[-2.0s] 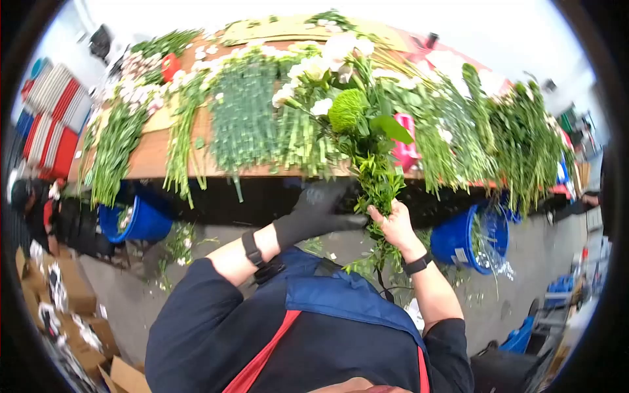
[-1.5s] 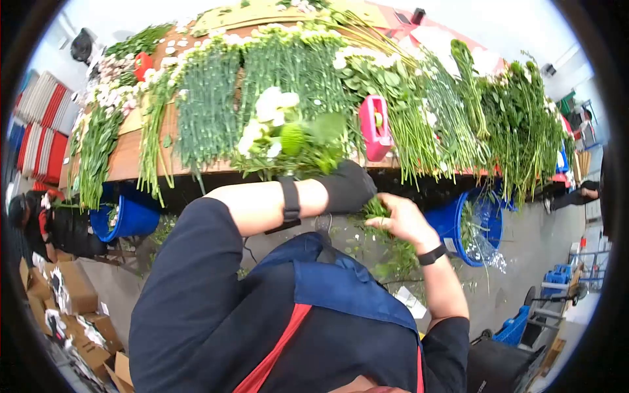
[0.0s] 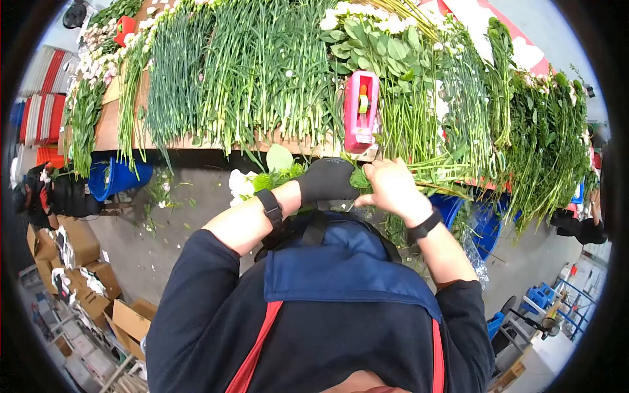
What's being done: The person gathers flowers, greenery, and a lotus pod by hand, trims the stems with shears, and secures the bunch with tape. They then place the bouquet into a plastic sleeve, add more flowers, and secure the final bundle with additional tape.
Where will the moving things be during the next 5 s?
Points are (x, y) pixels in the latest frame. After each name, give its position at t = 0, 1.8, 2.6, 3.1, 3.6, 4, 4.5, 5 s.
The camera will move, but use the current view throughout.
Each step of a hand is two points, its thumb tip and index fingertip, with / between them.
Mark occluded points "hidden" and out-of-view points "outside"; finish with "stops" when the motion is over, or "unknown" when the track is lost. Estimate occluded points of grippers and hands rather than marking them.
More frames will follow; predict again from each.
bouquet of white flowers, green pompom and foliage: (339, 182) (361, 180) (347, 150) (334, 166) (336, 190) (341, 214) (349, 220) (368, 163)
left hand: (358, 198)/(344, 179) (365, 200)/(359, 185) (350, 162)/(346, 146) (346, 189)/(328, 173) (342, 208)/(319, 217) (342, 221)/(317, 219) (356, 234)/(330, 228) (367, 185)/(373, 153)
right hand: (359, 199)/(370, 175) (376, 159)/(374, 145) (352, 161)/(347, 160) (388, 171)/(368, 167) (365, 158)/(362, 130) (393, 182)/(388, 161) (367, 175)/(365, 171) (390, 159)/(374, 163)

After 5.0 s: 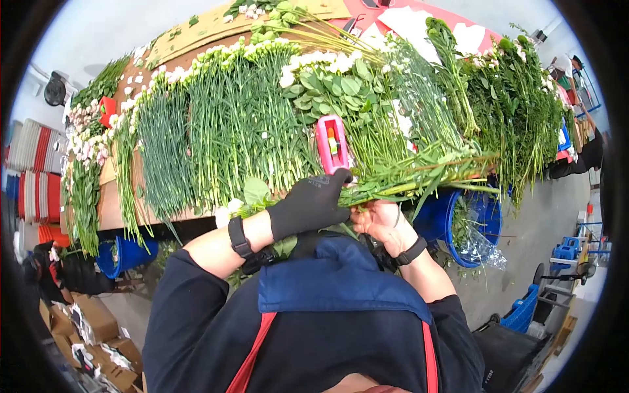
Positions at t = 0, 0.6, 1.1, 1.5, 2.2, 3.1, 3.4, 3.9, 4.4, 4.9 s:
bouquet of white flowers, green pompom and foliage: (346, 195) (345, 187) (484, 98) (553, 76) (534, 97) stops
pale green-handled shears: hidden hidden (466, 153) (466, 153) (466, 153) (466, 153) (466, 153) (474, 153) (488, 119) (485, 112)
bundle of green pompom dianthus stems: (452, 74) (452, 74) (452, 74) (452, 74) (452, 74) (456, 77) (455, 82) (455, 82) (453, 89) (454, 88)
left hand: (348, 212)/(347, 185) (367, 203)/(360, 180) (496, 151)/(506, 136) (469, 151)/(473, 137) (464, 153)/(465, 137) (426, 179)/(424, 159) (433, 162)/(433, 146) (474, 113)/(461, 108) (475, 123)/(462, 120) (476, 122)/(463, 123)
right hand: (362, 185)/(350, 193) (400, 214)/(417, 182) (524, 168)/(532, 159) (562, 124)/(563, 124) (544, 111)/(551, 108) (465, 97)/(466, 96) (476, 115)/(477, 116) (484, 161)/(487, 156) (498, 125)/(499, 117) (496, 110)/(495, 106)

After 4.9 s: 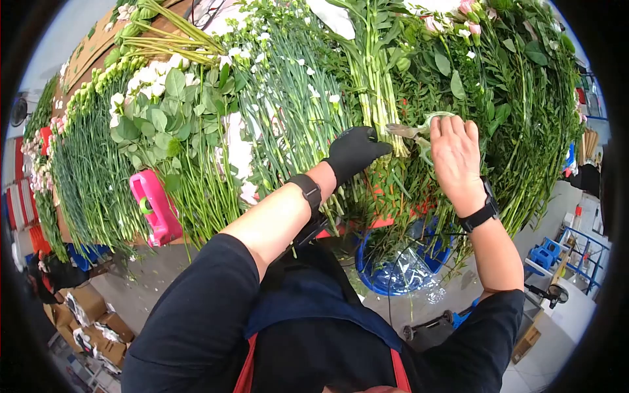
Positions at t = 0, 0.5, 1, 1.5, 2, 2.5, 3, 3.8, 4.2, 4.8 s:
pale green-handled shears: (417, 134) (413, 125) (415, 147) stops
bundle of green pompom dianthus stems: (378, 69) (376, 72) (375, 68) (375, 54) stops
small bunch with green pompom flower and sprigs: hidden hidden hidden (382, 46) (363, 18) (232, 236) (206, 270) (164, 292) (113, 276) (158, 242)
left hand: (390, 151)/(372, 142) (389, 149)/(367, 139) (381, 147)/(371, 146) (385, 182)/(375, 152) (231, 111)/(255, 88) (228, 270)/(243, 246) (185, 302)/(190, 283) (161, 301)/(167, 287) (101, 265)/(112, 261) (160, 238)/(180, 226)
right hand: (442, 138)/(441, 126) (434, 126)/(435, 123) (418, 153)/(432, 149) (384, 61)/(386, 62) (375, 193)/(383, 189) (251, 277)/(261, 248) (250, 276)/(258, 279) (178, 291)/(179, 287) (258, 303)/(259, 292) (229, 223)/(239, 224)

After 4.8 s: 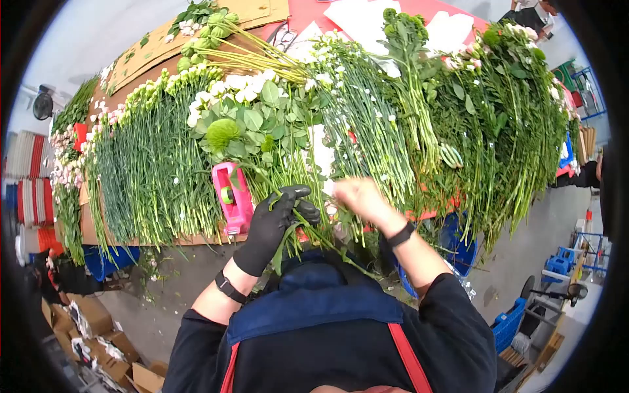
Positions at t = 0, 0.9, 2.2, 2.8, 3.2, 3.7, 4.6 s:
small bunch with green pompom flower and sprigs: (280, 201) (328, 191) (321, 191) (345, 182) (335, 190) (298, 199) (281, 204)
left hand: (289, 193)/(304, 188) (332, 174)/(342, 164) (315, 164)/(329, 167) (349, 170)/(352, 160) (342, 182)/(350, 174) (290, 191)/(306, 184) (268, 194)/(282, 181)
right hand: (336, 194)/(340, 198) (366, 228)/(366, 222) (384, 243)/(383, 242) (426, 185)/(428, 187) (413, 248)/(413, 243) (380, 288)/(380, 283) (337, 260)/(337, 255)

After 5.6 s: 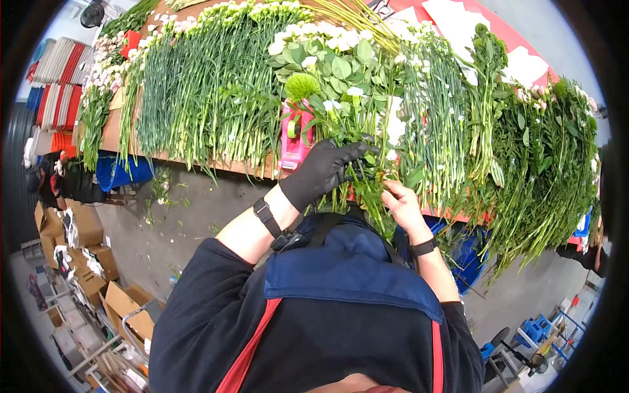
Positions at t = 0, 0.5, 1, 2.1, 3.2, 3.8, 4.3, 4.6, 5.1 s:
small bunch with green pompom flower and sprigs: (349, 152) (337, 149) (339, 151) (325, 147) (358, 151) (412, 157) (438, 168) (435, 179) (411, 189)
left hand: (356, 146)/(364, 144) (340, 137)/(349, 130) (348, 163)/(362, 137) (334, 135)/(342, 129) (378, 185)/(385, 168) (427, 164)/(427, 165) (453, 170)/(449, 174) (451, 181)/(446, 186) (428, 189)/(428, 192)
right hand: (380, 194)/(380, 183) (378, 213)/(378, 207) (378, 198)/(379, 189) (360, 220)/(366, 206) (377, 208)/(379, 210) (468, 215)/(463, 213) (489, 239)/(488, 239) (472, 252)/(477, 252) (444, 248)/(445, 248)

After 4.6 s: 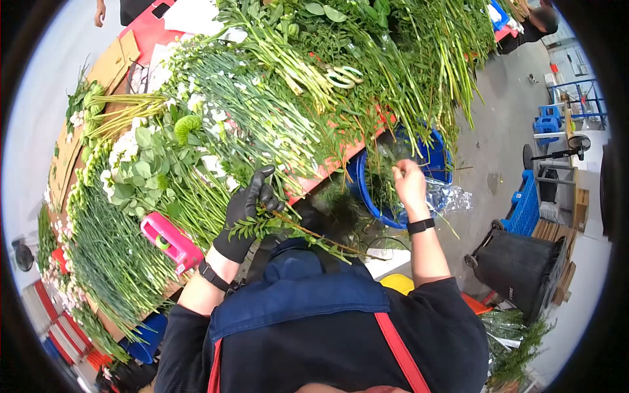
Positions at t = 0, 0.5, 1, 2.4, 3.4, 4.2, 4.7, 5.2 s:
small bunch with green pompom flower and sprigs: (246, 187) (239, 216) (248, 224) (164, 282) (180, 254) (198, 253) (190, 252) (215, 232)
left hand: (257, 173)/(273, 170) (248, 202)/(263, 195) (257, 228)/(273, 218) (177, 299)/(189, 278) (235, 261)/(236, 259) (239, 274)/(239, 266) (196, 247)/(213, 233) (226, 229)/(244, 219)
right hand: (392, 170)/(399, 163) (369, 188)/(372, 183) (377, 276)/(374, 271) (213, 286)/(211, 280) (101, 193)/(90, 190) (170, 174)/(167, 169) (497, 221)/(498, 216) (356, 178)/(364, 178)

